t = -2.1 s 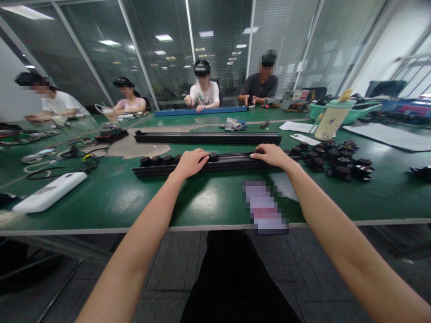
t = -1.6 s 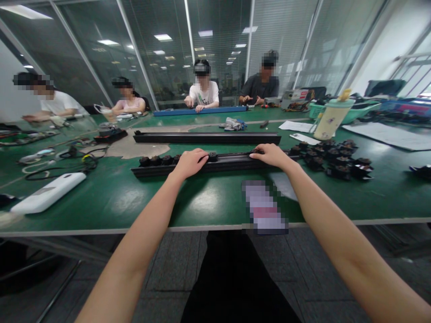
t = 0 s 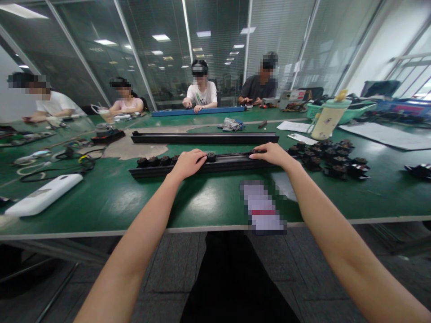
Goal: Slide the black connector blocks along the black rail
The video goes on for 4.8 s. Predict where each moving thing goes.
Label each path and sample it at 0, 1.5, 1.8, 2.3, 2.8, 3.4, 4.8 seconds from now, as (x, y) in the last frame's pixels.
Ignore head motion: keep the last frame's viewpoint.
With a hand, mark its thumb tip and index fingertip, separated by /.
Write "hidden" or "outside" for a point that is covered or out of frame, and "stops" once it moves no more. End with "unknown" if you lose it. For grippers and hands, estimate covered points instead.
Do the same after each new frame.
right hand: (250, 156)/(252, 152) (254, 155)/(256, 155) (253, 156)/(256, 153) (254, 157)/(257, 152) (255, 156)/(259, 153) (255, 155)/(259, 153) (258, 155)/(262, 155)

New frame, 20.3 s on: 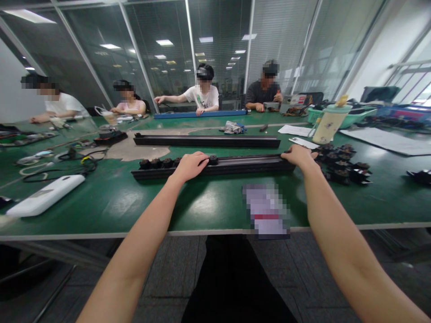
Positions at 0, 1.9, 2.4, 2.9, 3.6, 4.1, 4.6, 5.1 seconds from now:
black connector block: (291, 152) (293, 151) (293, 152) (293, 152) (294, 152) (295, 151) (296, 151) (300, 152)
right hand: (282, 154)/(287, 155) (285, 154)/(291, 155) (285, 155)/(289, 153) (286, 155)/(290, 152) (287, 155)/(291, 154) (288, 154)/(293, 153) (290, 154)/(295, 153) (292, 154)/(299, 153)

